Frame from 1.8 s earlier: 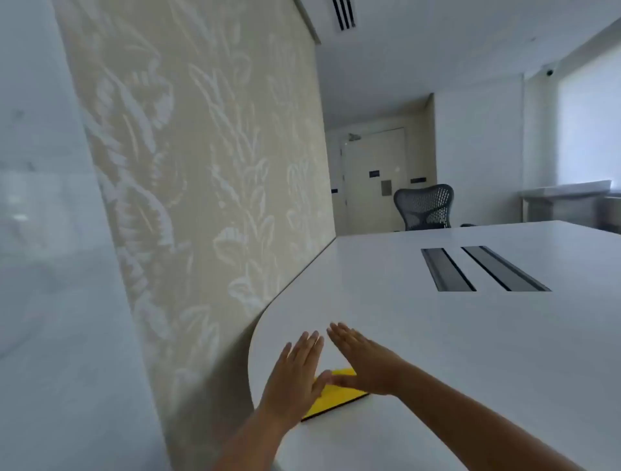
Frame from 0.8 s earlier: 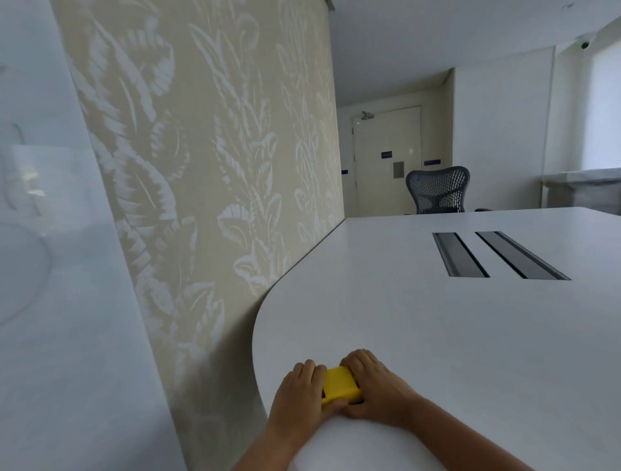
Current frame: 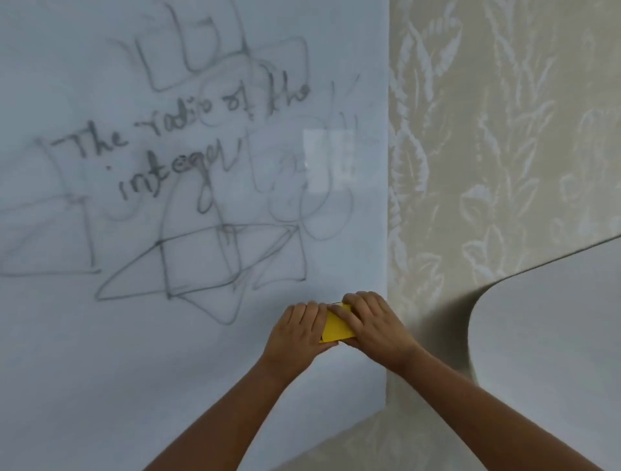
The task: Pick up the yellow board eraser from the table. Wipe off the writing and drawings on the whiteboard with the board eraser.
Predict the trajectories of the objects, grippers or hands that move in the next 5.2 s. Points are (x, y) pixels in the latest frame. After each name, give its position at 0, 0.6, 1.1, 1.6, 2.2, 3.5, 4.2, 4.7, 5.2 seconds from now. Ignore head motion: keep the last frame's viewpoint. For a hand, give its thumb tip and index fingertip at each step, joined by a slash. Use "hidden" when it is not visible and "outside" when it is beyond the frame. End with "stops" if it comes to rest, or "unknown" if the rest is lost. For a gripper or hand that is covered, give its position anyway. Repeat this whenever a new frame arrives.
yellow board eraser: (336, 323) (194, 320) (162, 193) (136, 203) (64, 172) (19, 246) (117, 136) (106, 110) (166, 127)
left hand: (339, 343)/(322, 305) (198, 327)/(176, 298) (18, 140)/outside outside outside outside outside (10, 232)/outside (62, 166)/(31, 121)
right hand: (336, 331)/(335, 300) (207, 320)/(185, 305) (169, 216)/(166, 182) (149, 225)/(138, 188) (73, 203)/(65, 156) (63, 259)/outside (133, 172)/(118, 121) (127, 149)/(107, 93) (170, 157)/(169, 106)

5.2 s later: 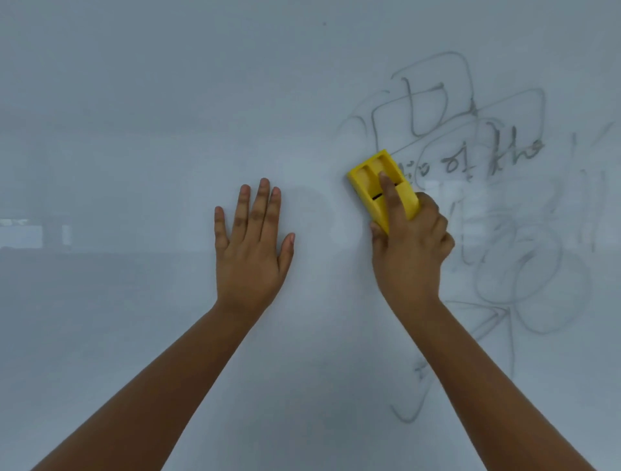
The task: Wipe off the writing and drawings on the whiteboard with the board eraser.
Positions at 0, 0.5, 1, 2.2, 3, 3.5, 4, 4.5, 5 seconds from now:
yellow board eraser: (386, 195) (406, 199) (415, 253) (471, 385) (467, 395) (522, 370) (519, 350) (433, 415) (533, 399)
left hand: (286, 230)/(270, 190) (310, 262)/(286, 224) (327, 257)/(321, 218) (328, 247)/(319, 206) stops
right hand: (375, 224)/(390, 174) (394, 232)/(405, 184) (403, 282)/(413, 234) (457, 411)/(460, 373) (449, 418)/(464, 377) (485, 389)/(528, 345) (488, 367)/(537, 329) (415, 428)/(408, 415) (494, 412)/(541, 381)

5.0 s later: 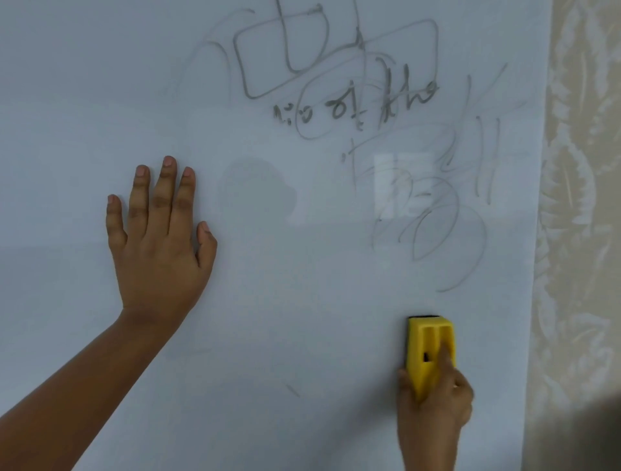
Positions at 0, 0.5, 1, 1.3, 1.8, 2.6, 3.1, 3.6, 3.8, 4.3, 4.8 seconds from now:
yellow board eraser: (431, 357) (457, 345) (481, 301) (456, 255) (443, 242) (399, 186) (459, 184) (490, 161) (517, 122) (497, 114) (425, 89)
right hand: (396, 375)/(439, 339) (424, 357)/(473, 329) (457, 297)/(509, 279) (430, 268)/(474, 233) (421, 262)/(455, 217) (385, 214)/(411, 161) (440, 207)/(478, 162) (468, 185)/(511, 141) (491, 124)/(540, 88) (471, 116)/(519, 77) (408, 119)/(443, 64)

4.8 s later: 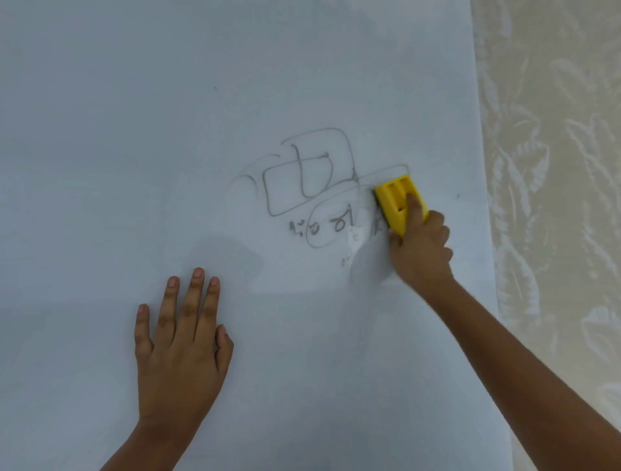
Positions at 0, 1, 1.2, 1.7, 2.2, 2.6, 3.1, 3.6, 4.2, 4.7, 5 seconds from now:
yellow board eraser: (404, 210) (325, 253) (400, 236) (362, 194) (228, 218) (270, 146) (486, 191) (392, 244) (306, 372) (391, 452) (464, 424)
left hand: (215, 320)/(202, 277) (211, 321)/(202, 277) (212, 322)/(202, 278) (213, 324)/(203, 279) (210, 323)/(201, 280) (210, 324)/(203, 279) (213, 326)/(199, 278) (212, 328)/(200, 285) (206, 334)/(199, 290) (214, 335)/(203, 293) (216, 337)/(206, 294)
right hand: (392, 230)/(415, 194) (328, 292)/(330, 242) (390, 262)/(409, 222) (361, 222)/(370, 178) (222, 243)/(227, 208) (260, 166)/(280, 135) (469, 187)/(498, 183) (383, 257)/(398, 233) (292, 395)/(303, 356) (389, 468)/(392, 433) (444, 434)/(475, 401)

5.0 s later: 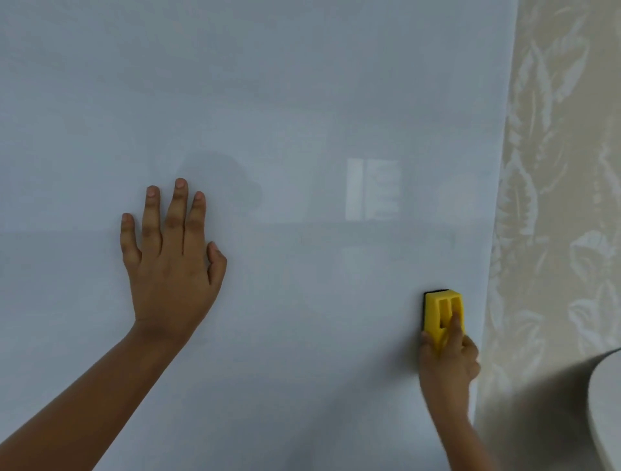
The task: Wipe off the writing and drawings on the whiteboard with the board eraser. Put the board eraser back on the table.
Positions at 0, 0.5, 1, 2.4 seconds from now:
yellow board eraser: (443, 325) (308, 360) (465, 266) outside
left hand: (201, 235)/(186, 190) (203, 236)/(187, 193) (206, 240)/(195, 198) outside
right hand: (423, 333)/(456, 307) (302, 402)/(300, 351) (448, 264)/(484, 238) outside

